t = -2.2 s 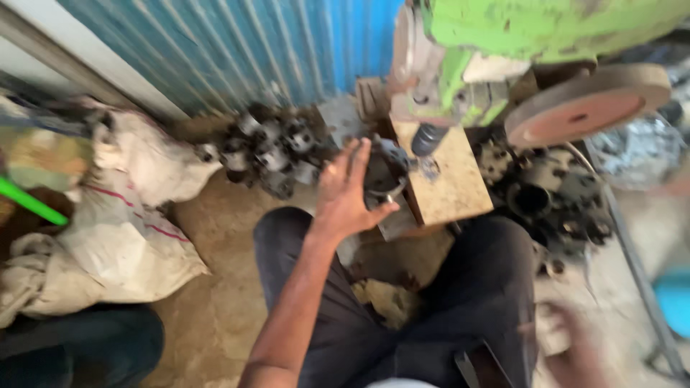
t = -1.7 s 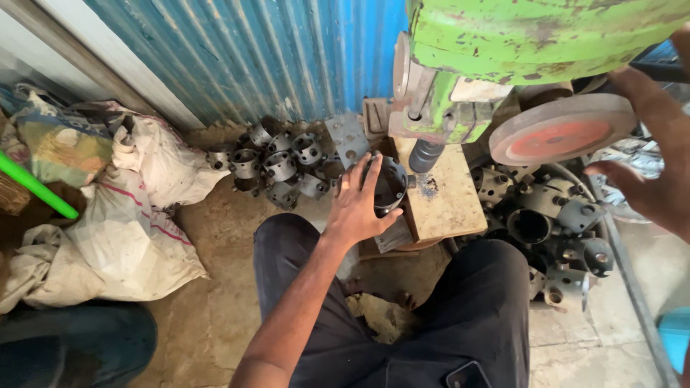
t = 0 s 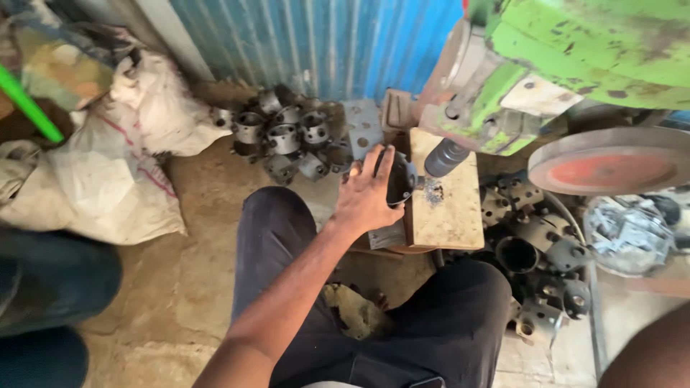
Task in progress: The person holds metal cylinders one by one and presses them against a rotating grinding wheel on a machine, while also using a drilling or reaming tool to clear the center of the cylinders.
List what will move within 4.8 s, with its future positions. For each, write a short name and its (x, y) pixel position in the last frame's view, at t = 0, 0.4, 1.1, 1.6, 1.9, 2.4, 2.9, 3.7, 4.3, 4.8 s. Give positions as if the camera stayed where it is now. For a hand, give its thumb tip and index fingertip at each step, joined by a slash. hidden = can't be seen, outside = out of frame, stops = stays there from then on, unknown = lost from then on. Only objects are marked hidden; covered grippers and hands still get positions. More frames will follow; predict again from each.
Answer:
perforated steel cylinder with side bosses: (391, 178) (390, 192) (399, 180) (399, 179) (400, 181) (399, 181) (397, 180) (400, 185) (395, 179) (396, 181)
drill press feed lever with black knobs: hidden hidden (655, 166) (634, 195) (661, 200) (642, 198) outside outside outside outside
left hand: (399, 209)/(387, 145) (402, 223)/(387, 159) (410, 210)/(394, 146) (410, 211)/(392, 147) (411, 213)/(394, 147) (410, 210)/(388, 148) (409, 212)/(390, 149) (407, 217)/(394, 152) (403, 210)/(382, 140) (405, 210)/(384, 150)

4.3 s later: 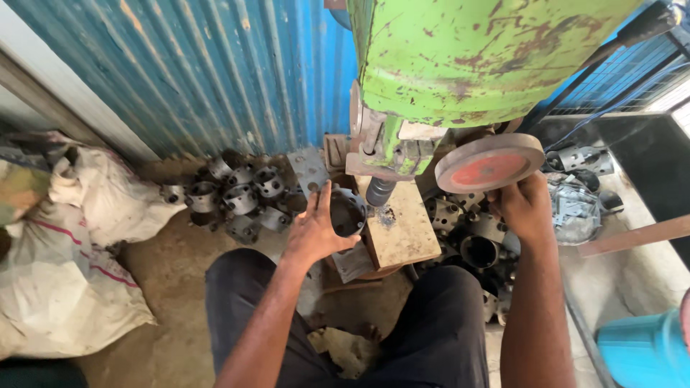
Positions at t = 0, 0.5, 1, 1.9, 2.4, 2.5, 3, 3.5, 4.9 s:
perforated steel cylinder with side bosses: (343, 212) (344, 213) (344, 213) (344, 215) (345, 216) (346, 218) (346, 215) (344, 217) (231, 185)
drill press feed lever with black knobs: (588, 70) (582, 65) (571, 63) (560, 69) (554, 76) (553, 77) (555, 75) (534, 164) (568, 179)
left hand: (355, 240)/(323, 179) (357, 240)/(326, 188) (358, 239)/(327, 187) (360, 239)/(329, 189) (360, 241)/(331, 191) (361, 241)/(331, 190) (360, 239)/(332, 188) (359, 242)/(325, 190) (294, 242)/(282, 232)
right hand: (500, 169)/(487, 180) (506, 165)/(491, 174) (503, 166)/(487, 169) (500, 167)/(486, 165) (497, 170)/(484, 165) (496, 171)/(485, 164) (498, 167)/(483, 166) (557, 166)/(550, 148) (554, 156)/(554, 165)

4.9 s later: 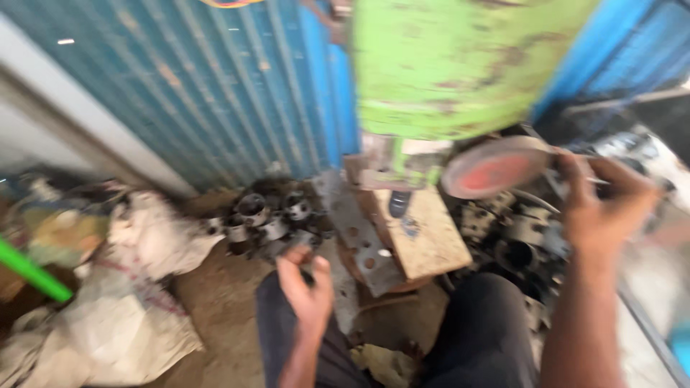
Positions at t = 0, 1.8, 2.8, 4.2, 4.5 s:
drill press feed lever with black knobs: (588, 181) (553, 125) (569, 114) (557, 194) (548, 178)
left hand: (319, 261)/(306, 252) (417, 314)/(408, 290) (338, 233)/(338, 234) (388, 253)/(359, 205) (390, 253)/(360, 206)
right hand: (569, 159)/(571, 168) (563, 103)/(585, 100) (581, 90)/(600, 106) (543, 178)/(533, 141) (540, 171)/(518, 151)

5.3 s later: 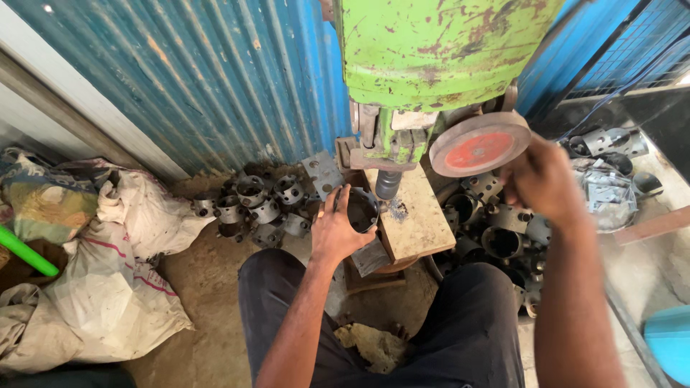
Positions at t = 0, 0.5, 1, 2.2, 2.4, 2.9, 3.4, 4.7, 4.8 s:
drill press feed lever with black knobs: (544, 48) (559, 40) (562, 39) (550, 45) (549, 46) (548, 50) (544, 41) (557, 51) (556, 49)
right hand: (513, 150)/(496, 150) (503, 147)/(493, 158) (504, 146)/(493, 159) (490, 152)/(486, 143) (491, 150)/(486, 145) (492, 149)/(485, 141) (496, 150)/(488, 140) stops

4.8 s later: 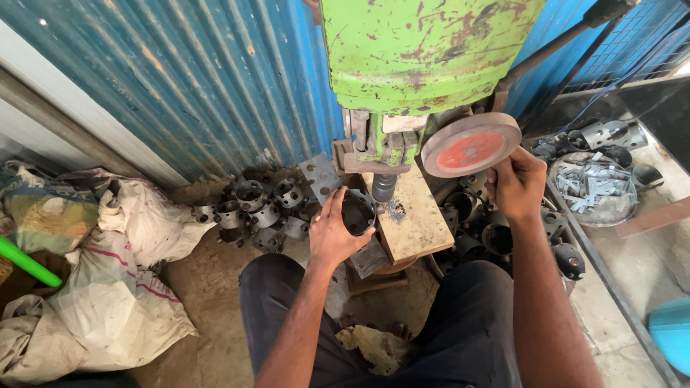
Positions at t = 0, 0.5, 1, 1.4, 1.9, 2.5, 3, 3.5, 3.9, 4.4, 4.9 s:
drill press feed lever with black knobs: (550, 47) (563, 58) (545, 109) (545, 48) (545, 91) (549, 27) (535, 161) (536, 161) (522, 156) (535, 158) (525, 155)
left hand: (370, 232)/(341, 185) (370, 231)/(340, 184) (377, 230)/(340, 188) (361, 245)/(352, 180) (370, 232)/(337, 182) stops
right hand: (498, 147)/(485, 159) (495, 146)/(484, 158) (603, 77)/(583, 84) outside (586, 46)/(570, 64) (507, 161)/(499, 151) (518, 152)/(499, 116) (524, 152)/(498, 112) (515, 148)/(497, 132) (527, 149)/(498, 118) (515, 146)/(498, 135)

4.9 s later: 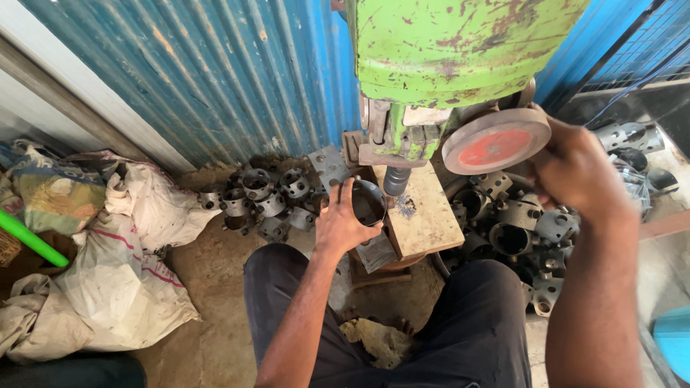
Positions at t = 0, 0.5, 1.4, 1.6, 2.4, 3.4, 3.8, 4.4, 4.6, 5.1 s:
drill press feed lever with black knobs: (542, 156) (580, 41) (580, 45) (581, 46) (579, 45) (583, 48) (581, 50) (563, 128) (560, 125) (572, 149)
right hand: (533, 148)/(515, 135) (520, 158)/(507, 162) (512, 153)/(505, 157) (512, 151)/(505, 158) (513, 153)/(504, 158) (512, 151)/(503, 157) (512, 151)/(502, 160) (564, 118)/(559, 101) (566, 104)/(570, 97) (550, 133)/(536, 121)

